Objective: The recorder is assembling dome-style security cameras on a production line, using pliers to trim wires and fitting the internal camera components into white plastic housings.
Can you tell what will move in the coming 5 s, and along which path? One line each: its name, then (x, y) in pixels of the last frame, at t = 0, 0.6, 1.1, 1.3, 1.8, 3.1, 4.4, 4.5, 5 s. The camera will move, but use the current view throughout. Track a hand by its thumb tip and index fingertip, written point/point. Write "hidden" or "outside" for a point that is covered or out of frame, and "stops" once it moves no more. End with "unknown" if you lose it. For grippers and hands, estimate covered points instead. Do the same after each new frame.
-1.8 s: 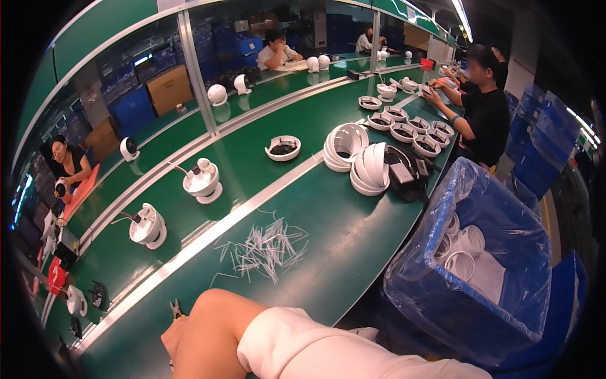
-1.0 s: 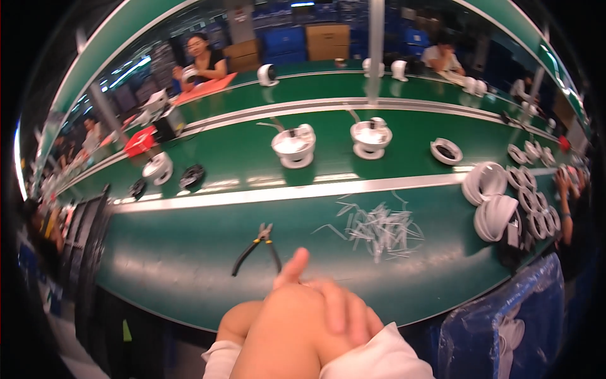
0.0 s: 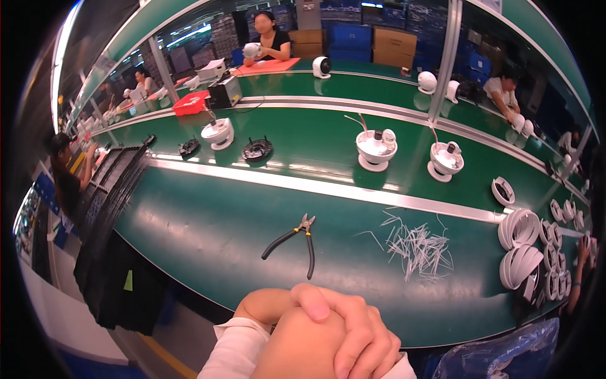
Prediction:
black and yellow cutting pliers: (301, 237) (301, 237) (301, 237) (277, 228) (379, 212) (406, 220) (364, 230) (361, 236) (374, 225)
white camera base with wires: (376, 150) (376, 150) (376, 150) (376, 150) (376, 150) (371, 158) (313, 134) (318, 124) (342, 127)
left hand: (325, 360)/outside (324, 332)/(356, 350) (265, 239)/(260, 228) (259, 230)/(255, 226) (355, 223)/(352, 207) (352, 181)/(362, 164) (322, 181)/(331, 157) (329, 162)/(335, 142) (367, 143)/(368, 151)
right hand: (401, 349)/(374, 378) outside (312, 370)/(309, 358) (390, 286)/(405, 280) (338, 268)/(392, 210) (417, 233)/(392, 208) (374, 234)/(340, 217) (373, 244)/(337, 222) (351, 244)/(357, 213)

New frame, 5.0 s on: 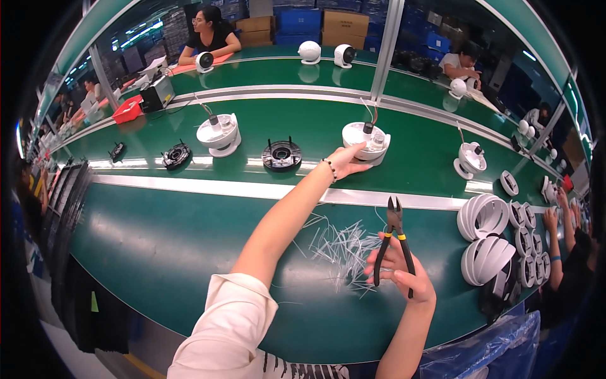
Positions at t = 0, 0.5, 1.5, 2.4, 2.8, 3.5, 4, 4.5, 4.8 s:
black and yellow cutting pliers: (394, 241) (367, 254) (349, 241) (369, 225) (373, 227) (346, 263) (330, 317) (349, 312) (349, 312)
white camera base with wires: (366, 142) (491, 180) stops
white camera base with wires: (219, 135) (219, 135) (237, 132) (345, 194) (352, 191) (369, 135) (441, 171) stops
black camera faceplate with circuit board: (281, 156) (290, 163) (183, 224) stops
black camera faceplate with circuit board: (176, 155) (176, 155) (176, 155) (176, 155) (176, 155) (176, 155) (176, 155) (313, 159) (355, 183)
white plastic housing ring: (497, 261) (497, 261) (497, 261) (497, 261) (497, 261) (497, 261) (497, 261) (497, 261) (506, 251)
left hand: (363, 144)/(360, 151) (277, 154)/(275, 140) (254, 130)/(260, 132) (317, 216)/(327, 187) (317, 216)/(326, 188) (348, 142)/(356, 143) (267, 133)/(263, 121) (278, 138)/(278, 135) (307, 173)/(311, 164)
right hand: (396, 275)/(382, 234) (373, 293)/(354, 246) (353, 271)/(339, 236) (395, 237)/(355, 226) (389, 233)/(356, 227) (358, 292)/(340, 263) (346, 325)/(337, 312) (465, 249)/(473, 242) (513, 245)/(514, 250)

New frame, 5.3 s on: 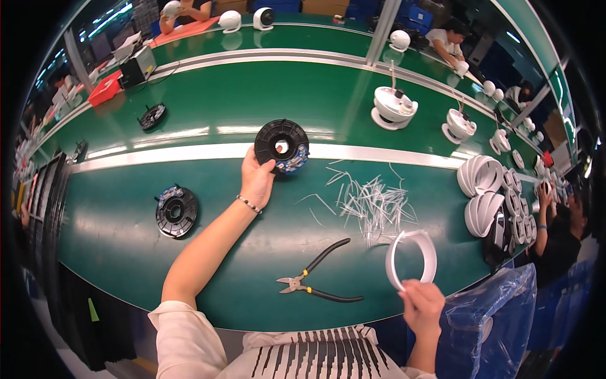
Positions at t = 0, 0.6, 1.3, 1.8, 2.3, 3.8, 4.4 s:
black camera faceplate with circuit board: (176, 212) (176, 212) (176, 212) (176, 212) (176, 212) (176, 212) (203, 214)
black camera faceplate with circuit board: (281, 147) (287, 154) (346, 195) (340, 211) (343, 214) (337, 112) (373, 120)
white plastic housing ring: (411, 261) (391, 275) (378, 197) (354, 209) (348, 212) (340, 113) (372, 121)
white plastic housing ring: (490, 213) (490, 213) (490, 213) (490, 213) (490, 213) (512, 218) (328, 254)
left hand: (274, 161)/(266, 138) (285, 175)/(278, 146) (349, 223)/(365, 179) (332, 173)/(363, 182) (323, 167)/(363, 187) (307, 100)/(292, 100) (194, 205)/(188, 194)
right hand: (405, 291)/(409, 287) (372, 301)/(411, 246) (369, 221)/(407, 174) (334, 244)/(388, 176) (331, 248)/(377, 179) (501, 217)/(503, 214) (355, 285)/(343, 281)

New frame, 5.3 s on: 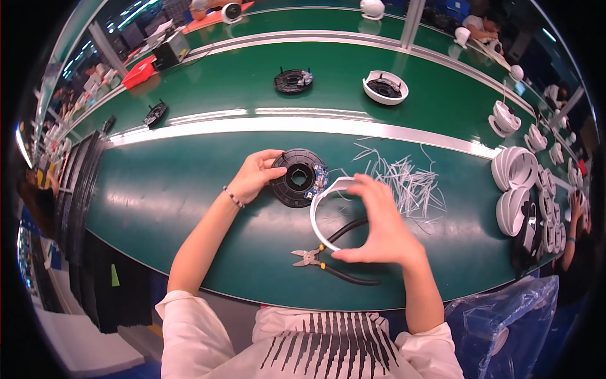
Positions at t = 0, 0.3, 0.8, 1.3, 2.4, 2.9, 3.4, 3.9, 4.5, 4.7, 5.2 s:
black camera faceplate with circuit board: (299, 177) (364, 174) (358, 182) (357, 183) (351, 189) (355, 173) (368, 165) (375, 152) (334, 90) (373, 88) (373, 88)
black camera faceplate with circuit board: (293, 81) (293, 81) (293, 81) (293, 81) (293, 81) (293, 81) (293, 81) (293, 81) (293, 81) (293, 81) (432, 102)
white plastic housing ring: (341, 214) (375, 176) (362, 185) (360, 190) (351, 191) (356, 172) (370, 168) (376, 151) (336, 90) (374, 88) (374, 88)
white plastic housing ring: (515, 210) (515, 210) (515, 210) (515, 210) (515, 210) (515, 210) (515, 210) (515, 210) (517, 205) (523, 204) (539, 196)
left hand: (287, 171)/(290, 154) (345, 169)/(349, 152) (331, 149)/(364, 159) (328, 150)/(361, 153) (329, 153)/(368, 167) (337, 152)/(361, 155) (345, 132)/(371, 153) (338, 120)/(355, 131) (301, 68)/(292, 72) (370, 54)/(364, 38) (417, 94)/(409, 78)
right hand: (342, 249)/(356, 185) (358, 203)/(405, 158) (340, 223)/(399, 158) (343, 232)/(394, 157) (330, 232)/(383, 152) (332, 197)/(392, 151) (378, 193)/(379, 181) (385, 197)/(393, 173) (511, 200)/(514, 204) (518, 205)/(522, 205) (521, 203)/(526, 200)

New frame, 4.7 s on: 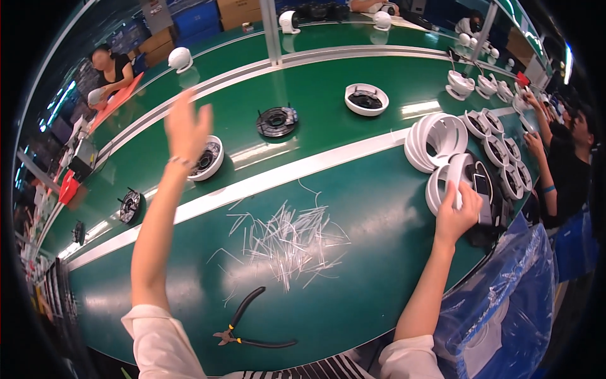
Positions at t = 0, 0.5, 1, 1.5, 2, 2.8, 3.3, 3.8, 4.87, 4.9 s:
black camera faceplate with circuit board: (277, 122) (298, 120) (192, 190) (190, 204) (206, 211) (221, 261) (216, 269) (212, 265) (193, 199) (202, 203)
white plastic housing ring: (455, 182) (473, 168) (229, 283) (207, 311) (207, 247) (201, 270) (192, 279) (195, 273) (186, 205) (194, 211)
left hand: (206, 110)/(194, 96) (284, 115)/(269, 102) (152, 195)/(151, 186) (144, 207)/(144, 200) (161, 220)/(159, 213) (180, 241)/(208, 237) (163, 244)/(209, 241) unknown
right hand: (451, 183)/(456, 182) (451, 185)/(455, 179) (266, 314)/(260, 312) (229, 340)/(196, 285) (201, 282)/(241, 211) (203, 306)/(218, 231) (204, 313)/(196, 242) (197, 305)/(216, 240) (317, 232)/(326, 195) (281, 250)/(272, 212)

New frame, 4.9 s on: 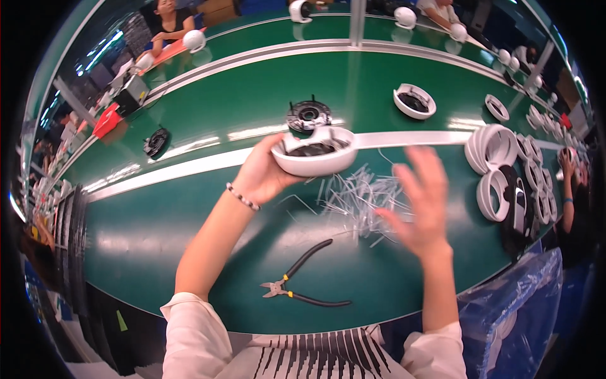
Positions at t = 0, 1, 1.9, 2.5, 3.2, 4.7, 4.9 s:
black camera faceplate with circuit board: (313, 150) (309, 156) (301, 102) stops
black camera faceplate with circuit board: (309, 117) (309, 117) (309, 117) (364, 124) (241, 183) (307, 212) (303, 211)
white plastic housing ring: (314, 153) (316, 168) (300, 101) stops
white plastic housing ring: (492, 195) (492, 195) (494, 189) (513, 178) (287, 254) (319, 212) (317, 213)
left hand: (277, 133)/(298, 137) (286, 132)/(302, 136) (340, 99)/(336, 82) (350, 118)/(348, 110) (241, 175)/(238, 167) (287, 175)/(328, 183) (293, 182)/(326, 185)
right hand: (401, 206)/(419, 169) (418, 173)/(423, 154) (490, 194)/(493, 192) (507, 195)/(512, 192) (323, 281)/(310, 271) (307, 253)/(352, 170) (308, 254)/(346, 171)

